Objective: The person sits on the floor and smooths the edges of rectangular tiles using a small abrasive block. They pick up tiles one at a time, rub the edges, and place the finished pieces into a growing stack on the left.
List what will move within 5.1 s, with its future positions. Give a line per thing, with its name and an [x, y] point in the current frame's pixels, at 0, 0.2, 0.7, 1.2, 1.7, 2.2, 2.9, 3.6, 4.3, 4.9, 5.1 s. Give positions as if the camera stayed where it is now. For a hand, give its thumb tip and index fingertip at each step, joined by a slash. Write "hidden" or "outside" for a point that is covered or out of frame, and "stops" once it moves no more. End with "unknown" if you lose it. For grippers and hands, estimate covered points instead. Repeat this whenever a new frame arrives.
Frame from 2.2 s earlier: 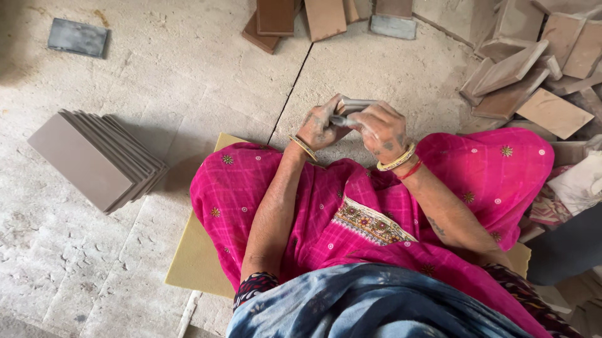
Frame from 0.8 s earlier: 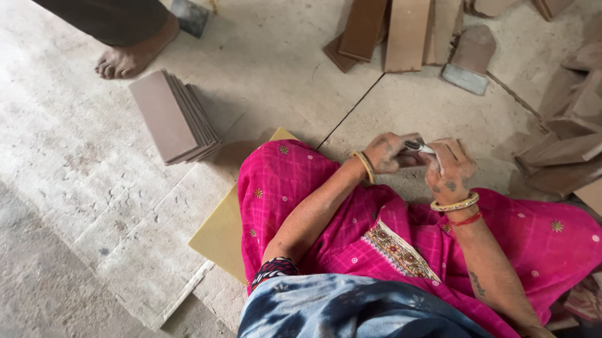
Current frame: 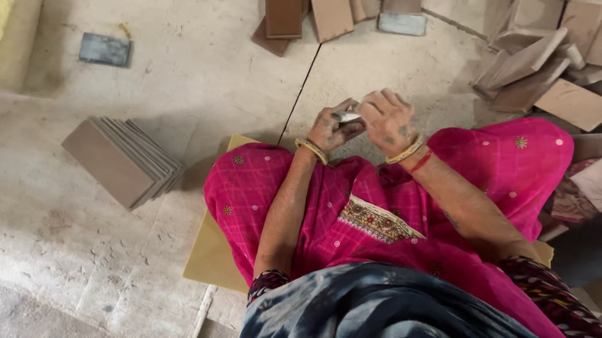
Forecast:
pair of brown rectangular tiles: [352, 119] [349, 117] [347, 115] [356, 115] [352, 116] [354, 114] [361, 99] [362, 102] [334, 115] [328, 122] [334, 122]
folded grey sandpaper: [346, 116] [403, 108] [369, 105] [385, 109] [393, 106] [379, 103] [355, 97] [368, 95] [377, 117] [326, 120] [324, 120]
left hand: [362, 129]/[359, 112] [354, 116]/[352, 102] [352, 115]/[346, 101] [358, 119]/[348, 107] [355, 116]/[351, 102] [353, 117]/[346, 97] [375, 107]/[369, 81] [361, 108]/[356, 90] [318, 121]/[315, 102] [331, 135]/[322, 118] [327, 136]/[322, 124]
right hand: [369, 116]/[367, 113] [404, 112]/[413, 109] [387, 109]/[378, 99] [397, 103]/[386, 99] [404, 100]/[398, 99] [395, 100]/[386, 97] [376, 100]/[363, 90] [385, 96]/[384, 94] [371, 120]/[380, 116] [339, 119]/[330, 107] [337, 123]/[327, 106]

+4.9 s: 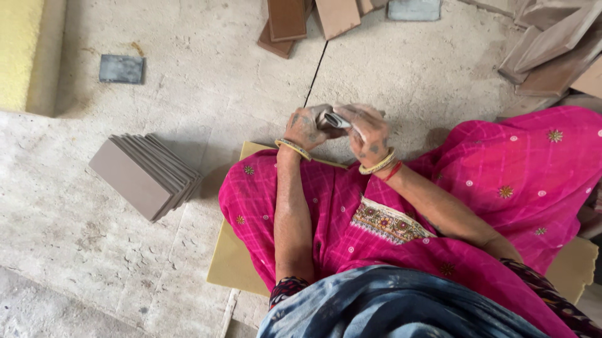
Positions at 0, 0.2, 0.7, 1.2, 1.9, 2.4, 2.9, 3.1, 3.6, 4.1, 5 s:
pair of brown rectangular tiles: [340, 120] [347, 120] [360, 112] [363, 118] [357, 120] [353, 120] [359, 117] [343, 119] [355, 115] [375, 110] [367, 111]
folded grey sandpaper: [337, 120] [335, 120] [341, 125] [324, 133] [310, 146] [330, 125] [322, 127] [370, 102] [380, 91] [384, 81] [380, 79]
left hand: [344, 133]/[334, 117] [341, 135]/[335, 123] [337, 130]/[337, 117] [331, 139]/[325, 120] [314, 114]/[320, 110] [338, 142]/[334, 129] [339, 136]/[336, 127] [337, 134]/[333, 113] [351, 132]/[347, 108] [376, 124]/[373, 100] [372, 127]/[367, 103]
right hand: [350, 119]/[340, 107] [349, 123]/[337, 106] [360, 121]/[343, 105] [336, 127]/[323, 115] [321, 146]/[305, 125] [348, 116]/[337, 104] [348, 132]/[330, 113] [389, 112]/[377, 90] [386, 101]/[384, 79] [387, 94]/[391, 69] [398, 94]/[393, 62]

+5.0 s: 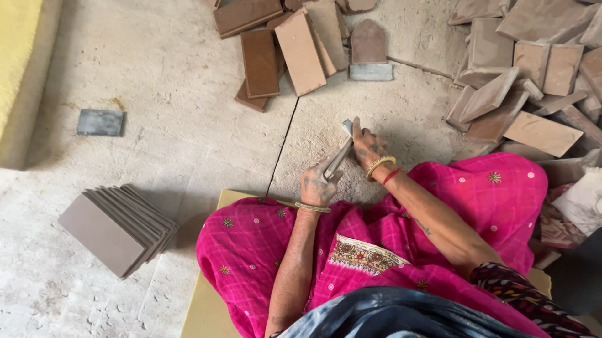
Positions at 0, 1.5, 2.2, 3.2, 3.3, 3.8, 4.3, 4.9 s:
pair of brown rectangular tiles: [338, 158] [332, 154] [335, 156] [332, 154] [333, 156] [334, 151] [324, 154] [320, 156]
folded grey sandpaper: [348, 128] [349, 129] [349, 130] [328, 144] [349, 130] [307, 178] [356, 134] [339, 126]
left hand: [344, 172]/[337, 151] [338, 170]/[326, 148] [337, 172]/[332, 151] [330, 172]/[325, 155] [332, 175]/[328, 153] [325, 171]/[324, 152] [320, 175]/[313, 159] [322, 175]/[315, 157]
right hand: [366, 141]/[358, 113] [357, 136]/[357, 131] [361, 141]/[352, 115] [355, 154]/[335, 128] [368, 141]/[351, 111] [326, 180]/[304, 153] [356, 148]/[356, 119] [361, 144]/[344, 115]

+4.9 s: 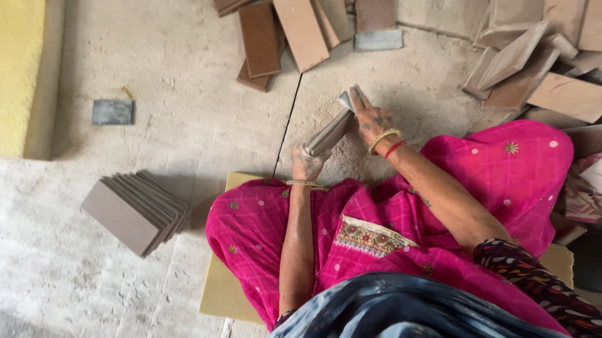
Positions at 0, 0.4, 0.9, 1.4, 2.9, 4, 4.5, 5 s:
pair of brown rectangular tiles: [328, 133] [333, 132] [353, 134] [338, 134] [344, 132] [335, 139] [330, 138] [339, 129]
folded grey sandpaper: [347, 100] [355, 102] [370, 93] [338, 109] [323, 149] [337, 129] [332, 124] [361, 112]
left hand: [331, 152]/[323, 134] [331, 151]/[326, 132] [347, 168]/[339, 125] [346, 155]/[340, 123] [347, 160]/[348, 126] [348, 156]/[345, 128] [348, 145]/[343, 126] [354, 139]/[347, 115]
right hand: [371, 119]/[352, 89] [370, 117]/[355, 92] [387, 113]/[372, 80] [364, 117]/[344, 92] [350, 145]/[332, 126] [361, 141]/[343, 114] [363, 129]/[339, 108] [361, 128]/[363, 104]

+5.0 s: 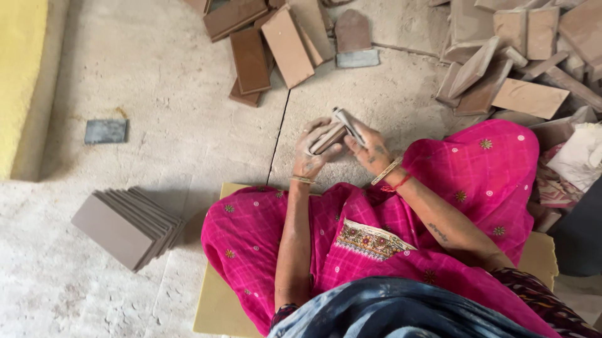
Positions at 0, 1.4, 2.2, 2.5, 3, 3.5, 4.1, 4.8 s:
pair of brown rectangular tiles: [327, 138] [314, 156] [308, 155] [306, 153] [303, 156] [312, 158] [304, 161] [312, 155]
folded grey sandpaper: [346, 123] [335, 144] [308, 151] [297, 151] [321, 158] [293, 152] [318, 157] [338, 137]
left hand: [341, 146]/[334, 125] [308, 171]/[303, 150] [308, 169]/[301, 159] [309, 167]/[304, 152] [303, 170]/[305, 152] [306, 172]/[304, 160] [300, 178]/[302, 158] [305, 168]/[302, 151]
right hand: [347, 137]/[347, 116] [355, 154]/[337, 132] [332, 148]/[309, 140] [320, 147]/[299, 140] [339, 157]/[318, 148] [306, 156]/[293, 139] [335, 153]/[318, 140] [356, 148]/[347, 130]

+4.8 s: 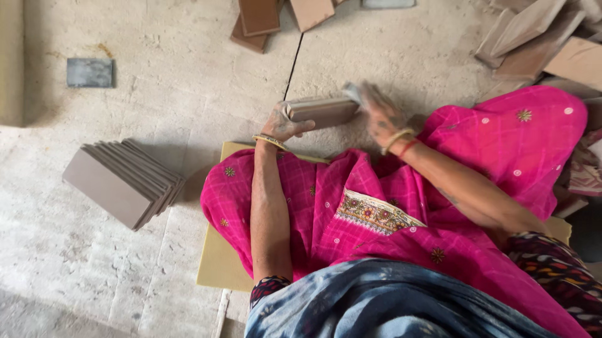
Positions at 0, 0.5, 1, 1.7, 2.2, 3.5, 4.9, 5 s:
pair of brown rectangular tiles: [322, 112] [332, 108] [339, 103] [336, 106] [337, 102] [336, 103] [342, 92] [341, 88]
folded grey sandpaper: [353, 92] [351, 80] [356, 64] [349, 76] [351, 70] [348, 71] [304, 118] [311, 109]
left hand: [313, 127]/[312, 107] [337, 127]/[332, 97] [344, 130]/[338, 94] [342, 126]/[339, 96] [337, 125]/[335, 96] [342, 121]/[335, 93] [334, 121]/[332, 98] [327, 120]/[327, 105]
right hand: [371, 107]/[363, 85] [378, 100]/[364, 68] [381, 89]/[370, 53] [382, 100]/[366, 62] [376, 102]/[357, 67] [381, 86]/[358, 53] [339, 120]/[314, 103] [346, 113]/[317, 86]

